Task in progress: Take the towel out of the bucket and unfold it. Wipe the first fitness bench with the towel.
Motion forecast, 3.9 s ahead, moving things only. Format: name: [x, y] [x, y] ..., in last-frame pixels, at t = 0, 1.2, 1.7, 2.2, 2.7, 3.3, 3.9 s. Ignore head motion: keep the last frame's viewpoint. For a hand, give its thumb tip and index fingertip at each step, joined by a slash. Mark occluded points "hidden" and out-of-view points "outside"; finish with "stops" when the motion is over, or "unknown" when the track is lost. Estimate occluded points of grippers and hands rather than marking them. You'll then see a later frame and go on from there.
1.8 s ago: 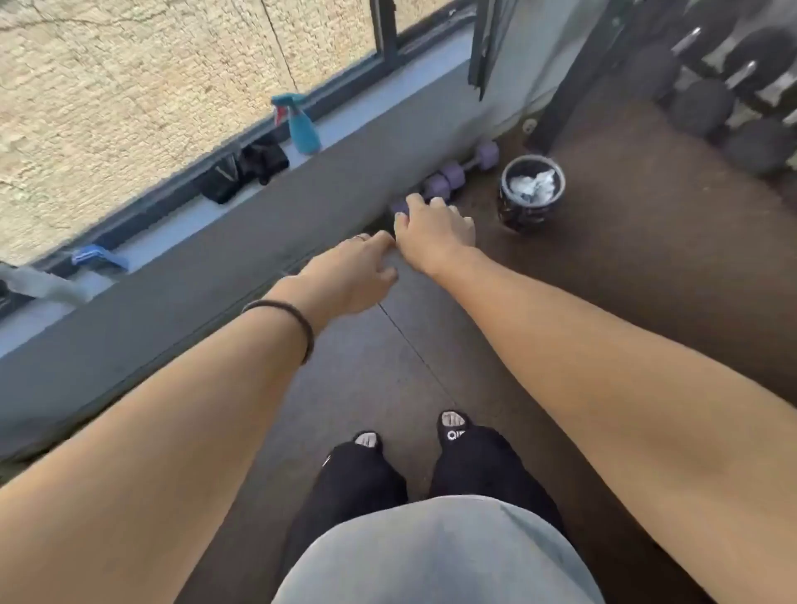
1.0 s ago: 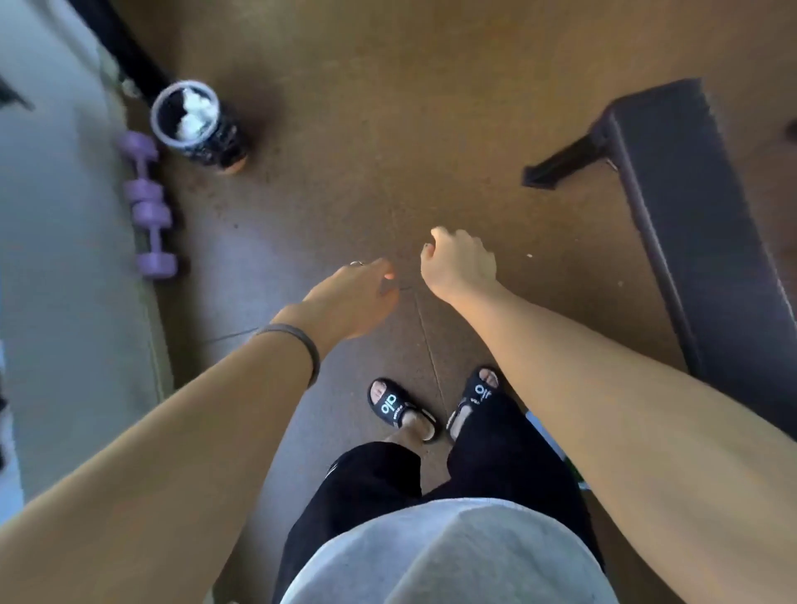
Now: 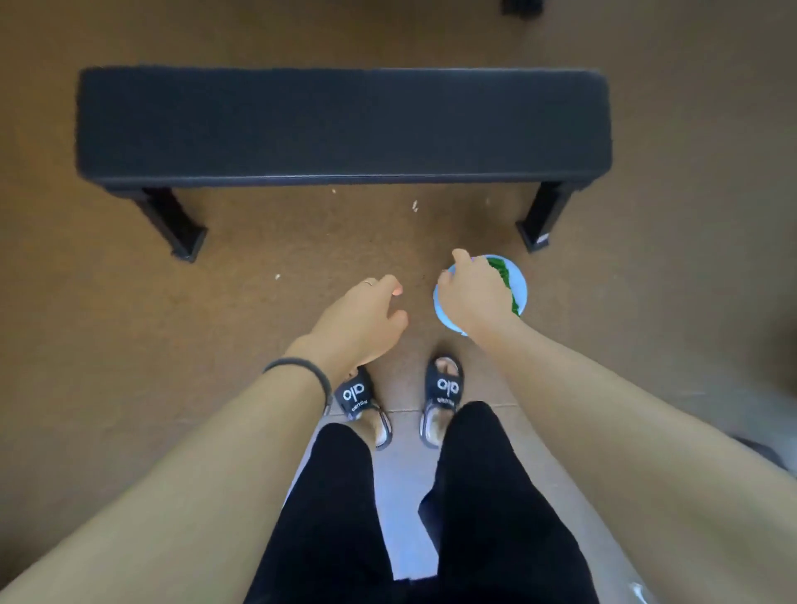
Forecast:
green towel: [501, 276] [492, 291] [493, 265] [509, 242] [508, 232] [508, 221] [516, 146]
left hand: [400, 311]/[396, 291] [468, 275]/[467, 259] [491, 260]/[495, 244] [514, 222]/[517, 222] [484, 195]/[487, 205] [501, 227]/[502, 223] [467, 159]/[467, 134]
right hand: [453, 272]/[459, 264] [493, 277]/[496, 277] [499, 259]/[490, 246] [516, 255]/[508, 237] [516, 229]/[507, 227] [508, 198]/[495, 203] [489, 156]/[498, 148]

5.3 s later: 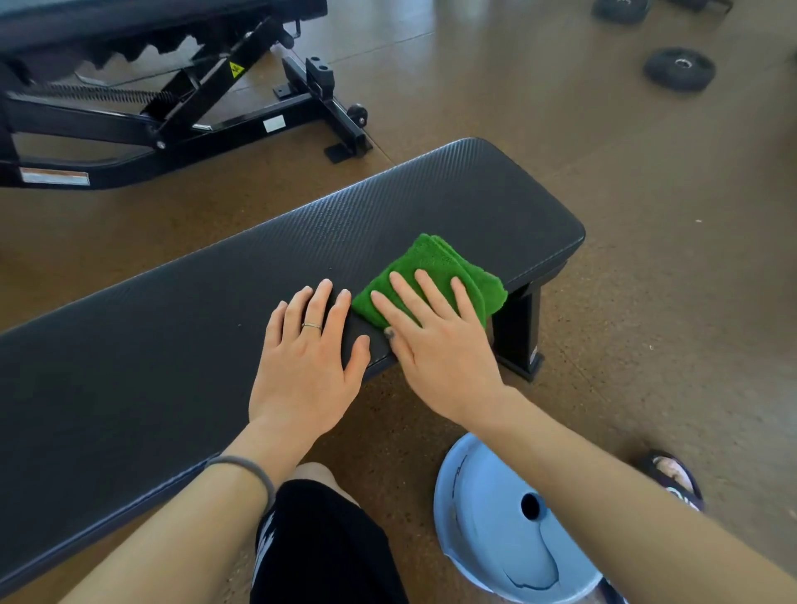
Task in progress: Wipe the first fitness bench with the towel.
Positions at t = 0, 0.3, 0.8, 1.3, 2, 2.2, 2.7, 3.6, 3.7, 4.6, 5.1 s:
green towel: [430, 281] [495, 244] [528, 240] [530, 236] [500, 192] [459, 251] [381, 227] [474, 175] [480, 206] [522, 209] [530, 223]
left hand: [358, 334]/[336, 296] [375, 322]/[343, 290] [398, 302]/[371, 270] stops
right hand: [397, 325]/[386, 290] [467, 235]/[460, 211] [503, 229]/[495, 205] [509, 225]/[494, 203] [467, 182]/[453, 159] [415, 250]/[390, 224] [341, 230]/[315, 213] [442, 166]/[431, 144] [443, 194]/[431, 167] [508, 196]/[498, 170] [520, 206]/[510, 181]

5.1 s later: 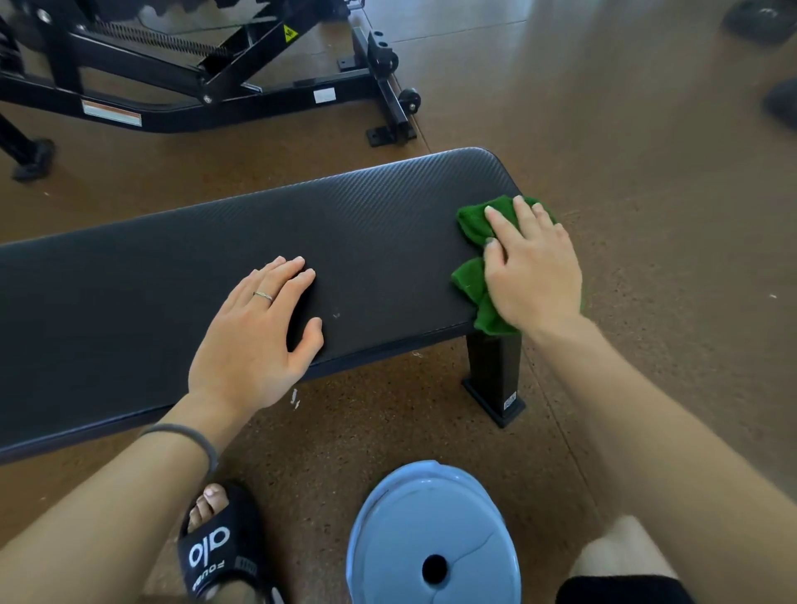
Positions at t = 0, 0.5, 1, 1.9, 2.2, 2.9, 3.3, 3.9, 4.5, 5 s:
green towel: [508, 262] [499, 247] [439, 227] [487, 258] [420, 265] [268, 338] [235, 358] [244, 349] [293, 289] [225, 247]
left hand: [312, 314]/[305, 272] [312, 314]/[304, 272] [312, 314]/[304, 272] [310, 314]/[302, 274] [312, 314]/[304, 271] [120, 327]/[137, 305] [128, 335]/[138, 307] [119, 334]/[136, 309] [122, 331]/[136, 306] [115, 324]/[134, 302]
right hand: [496, 241]/[500, 209] [480, 229]/[485, 197] [421, 208]/[424, 176] [468, 233]/[482, 197] [388, 244]/[404, 206] [274, 308]/[291, 274] [206, 340]/[241, 297] [228, 315]/[265, 275] [266, 262]/[294, 227] [181, 229]/[192, 195]

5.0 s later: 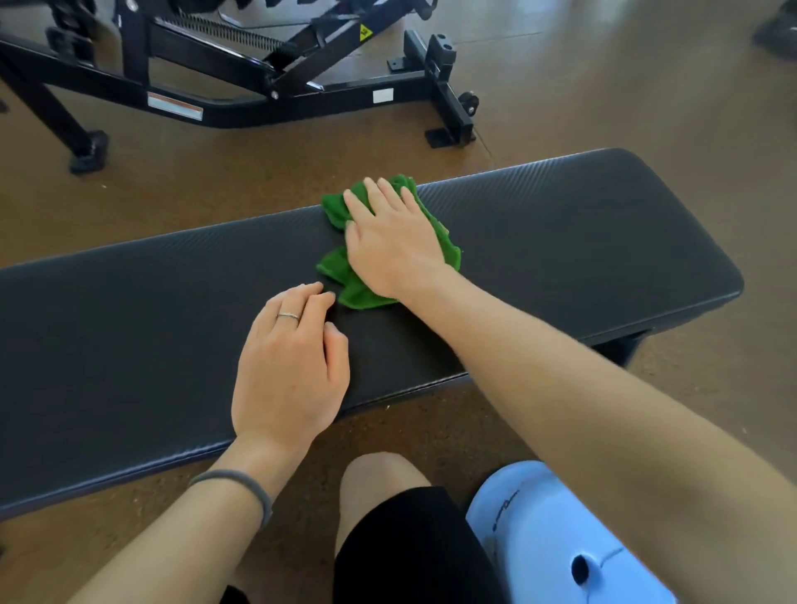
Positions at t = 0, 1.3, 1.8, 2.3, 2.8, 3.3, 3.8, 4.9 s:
green towel: [389, 243] [425, 234] [420, 280] [355, 346] [250, 369] [168, 285] [200, 281] [243, 364]
left hand: [324, 317]/[320, 296] [321, 321]/[323, 320] [318, 319]/[322, 323] [105, 367]/[105, 355] [96, 376]/[110, 355] [76, 371]/[92, 364] [75, 375]/[96, 371] [35, 375]/[70, 375]
right hand: [355, 223]/[355, 189] [390, 220]/[394, 188] [387, 257]/[378, 221] [304, 309]/[299, 268] [203, 345]/[197, 298] [132, 260]/[146, 243] [144, 270]/[164, 240] [175, 357]/[215, 303]

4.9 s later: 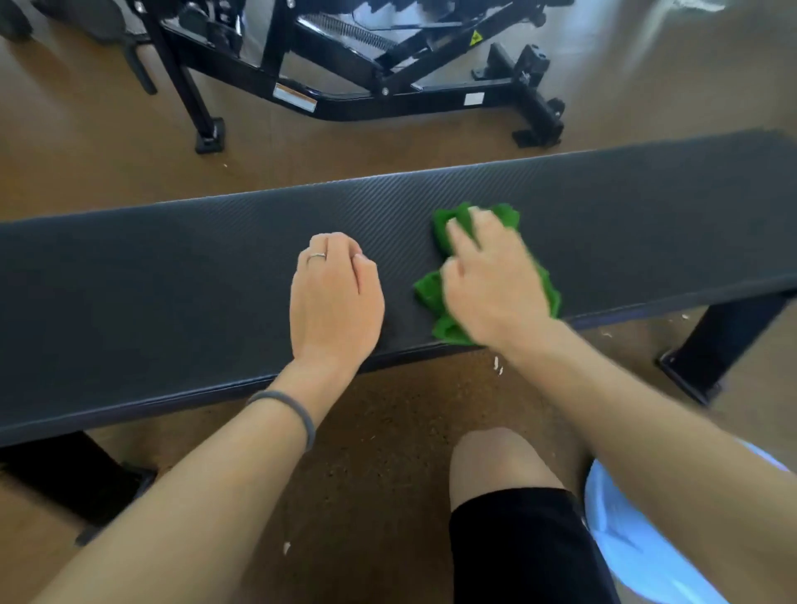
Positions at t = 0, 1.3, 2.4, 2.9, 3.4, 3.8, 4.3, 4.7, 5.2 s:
green towel: [483, 274] [345, 301] [301, 226] [300, 301] [309, 295] [331, 262] [309, 278] [240, 345] [178, 359]
left hand: [343, 257]/[350, 268] [211, 311]/[220, 284] [203, 311]/[214, 295] [205, 314]/[216, 298] [208, 313]/[217, 293] [167, 310]/[177, 295] [61, 332]/[63, 306] [49, 336]/[60, 308] [36, 334]/[59, 309]
right hand: [442, 257]/[448, 225] [315, 268]/[334, 235] [304, 206]/[318, 212] [265, 290]/[270, 253] [281, 282]/[294, 244] [304, 254]/[317, 219] [274, 256]/[294, 224] [219, 342]/[231, 306] [171, 363]/[183, 312]

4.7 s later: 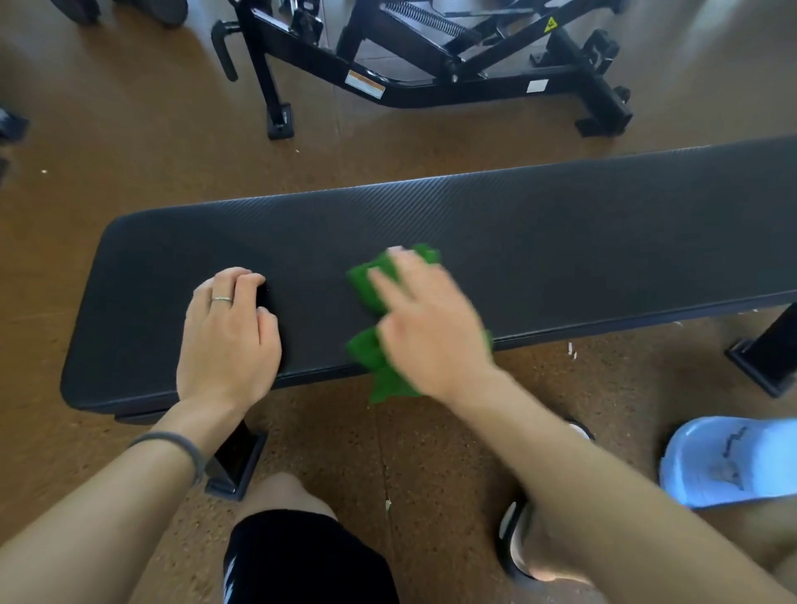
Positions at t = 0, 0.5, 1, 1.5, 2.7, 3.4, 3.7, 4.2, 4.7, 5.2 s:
green towel: [408, 321] [364, 332] [345, 335] [329, 262] [365, 257] [293, 227] [466, 203] [369, 330] [358, 331] [265, 344]
left hand: [253, 309]/[253, 285] [252, 307]/[253, 286] [252, 305]/[251, 284] [253, 310]/[250, 286] [252, 312]/[251, 287] [257, 310]/[252, 287] [256, 308]/[254, 287] [254, 313]/[253, 288] [137, 319]/[128, 288] [132, 324]/[126, 297]
right hand: [398, 318]/[394, 287] [364, 334]/[361, 292] [320, 341]/[319, 293] [289, 236]/[286, 201] [340, 229]/[338, 201] [268, 203]/[268, 184] [456, 176]/[456, 177] [358, 327]/[346, 283] [328, 319]/[327, 275] [227, 336]/[233, 288]

